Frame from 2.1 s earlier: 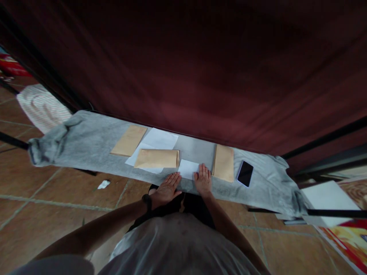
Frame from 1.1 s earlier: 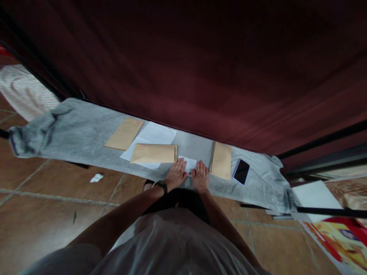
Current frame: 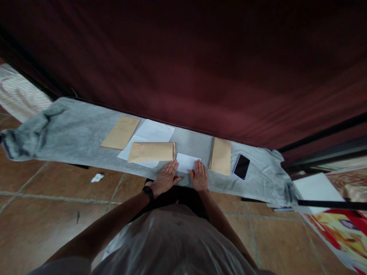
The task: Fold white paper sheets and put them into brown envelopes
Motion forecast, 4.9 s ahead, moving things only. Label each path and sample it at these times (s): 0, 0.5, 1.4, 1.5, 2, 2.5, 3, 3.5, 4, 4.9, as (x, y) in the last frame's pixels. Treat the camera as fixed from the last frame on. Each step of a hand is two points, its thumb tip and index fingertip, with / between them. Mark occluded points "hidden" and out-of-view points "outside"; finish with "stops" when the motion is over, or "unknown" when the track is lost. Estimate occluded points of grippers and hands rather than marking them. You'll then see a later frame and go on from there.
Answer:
left hand: (180, 178)/(179, 165) (185, 170)/(183, 159) (184, 167)/(184, 157) (184, 168)/(183, 158) (180, 175)/(179, 164) (177, 179)/(176, 168) (177, 181)/(176, 168) (177, 181)/(176, 168) (191, 173)/(190, 162) (163, 163)/(169, 143)
right hand: (191, 171)/(196, 162) (191, 171)/(197, 162) (190, 168)/(193, 160) (191, 168)/(195, 160) (191, 168)/(196, 160) (176, 167)/(176, 160) (177, 164)/(178, 156) (189, 170)/(195, 162) stops

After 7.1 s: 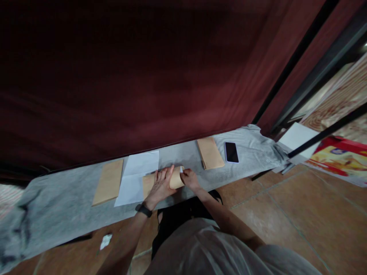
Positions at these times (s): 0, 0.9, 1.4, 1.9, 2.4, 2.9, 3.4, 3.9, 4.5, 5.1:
brown envelope: (163, 182) (174, 164) (178, 166) (174, 168) (173, 165) (174, 168) stops
left hand: (175, 188)/(173, 166) (173, 178)/(163, 168) (182, 180)/(178, 181) (172, 184)/(171, 180) (184, 177)/(185, 169) (183, 167)/(182, 159) (183, 178)/(183, 169) (183, 190)/(184, 180) (176, 191)/(179, 185) (176, 189)/(179, 185)

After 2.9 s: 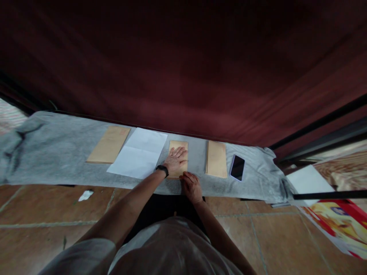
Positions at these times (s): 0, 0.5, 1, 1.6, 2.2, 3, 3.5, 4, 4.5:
left hand: (186, 162)/(188, 153) (183, 172)/(186, 163) (178, 185)/(183, 175) (171, 182)/(176, 178) (172, 180)/(176, 178) (172, 177)/(176, 176) (177, 185)/(181, 176) (173, 178)/(172, 167) (171, 173)/(168, 159)
right hand: (185, 183)/(180, 178) (185, 183)/(180, 178) (185, 183)/(181, 178) (182, 176)/(178, 172) (180, 153)/(181, 147) (174, 189)/(175, 178) (180, 187)/(180, 176) (179, 186)/(180, 176) (179, 182)/(179, 175)

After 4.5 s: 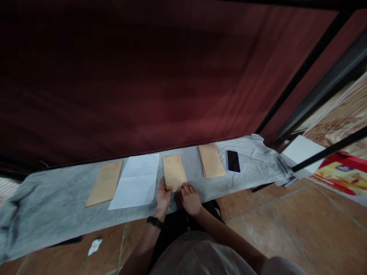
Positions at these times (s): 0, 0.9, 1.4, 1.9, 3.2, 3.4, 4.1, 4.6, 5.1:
brown envelope: (175, 173) (183, 173) (183, 176) (189, 166) (212, 161) stops
white paper sheet: (136, 179) (136, 179) (136, 179) (136, 179) (135, 179) (137, 180) (174, 175) stops
left hand: (171, 188)/(165, 177) (188, 179)/(188, 172) (185, 170)/(185, 163) (172, 189)/(173, 181) (149, 201)/(147, 192) (150, 199)/(153, 194) (189, 194)/(189, 193) (178, 189)/(178, 178) (165, 187)/(160, 178)
right hand: (182, 195)/(180, 188) (184, 192)/(187, 195) (184, 190)/(186, 193) (191, 182)/(193, 187) unknown

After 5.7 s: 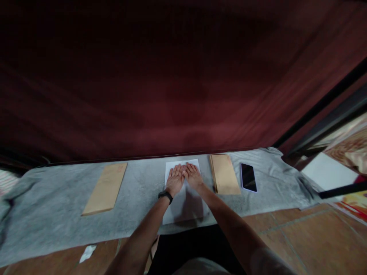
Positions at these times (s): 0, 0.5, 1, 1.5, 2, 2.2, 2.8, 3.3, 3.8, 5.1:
white paper sheet: (183, 188) (183, 189) (182, 183) (188, 186) (185, 213) (185, 212) (185, 191) stops
left hand: (183, 176)/(183, 167) (169, 175)/(168, 170) (173, 173)/(171, 173) (162, 190)/(165, 187) (162, 233)/(176, 224) (163, 230)/(173, 223) (168, 198)/(166, 205) (168, 196)/(167, 195) (168, 196)/(168, 189) (173, 191)/(170, 181)
right hand: (185, 173)/(184, 167) (191, 169)/(193, 162) unknown

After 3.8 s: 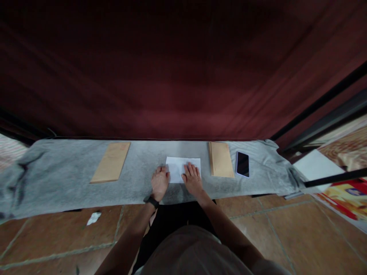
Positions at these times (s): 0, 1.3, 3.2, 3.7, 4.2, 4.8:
left hand: (167, 173)/(167, 168) (172, 170)/(169, 161) (172, 176)/(163, 166) (174, 182)/(172, 171) (186, 175)/(186, 167) (185, 178)/(187, 169)
right hand: (183, 175)/(184, 166) (177, 168)/(179, 160) (191, 177)/(191, 179) (184, 186)/(182, 176) (182, 192)/(181, 183) (187, 191)/(184, 182)

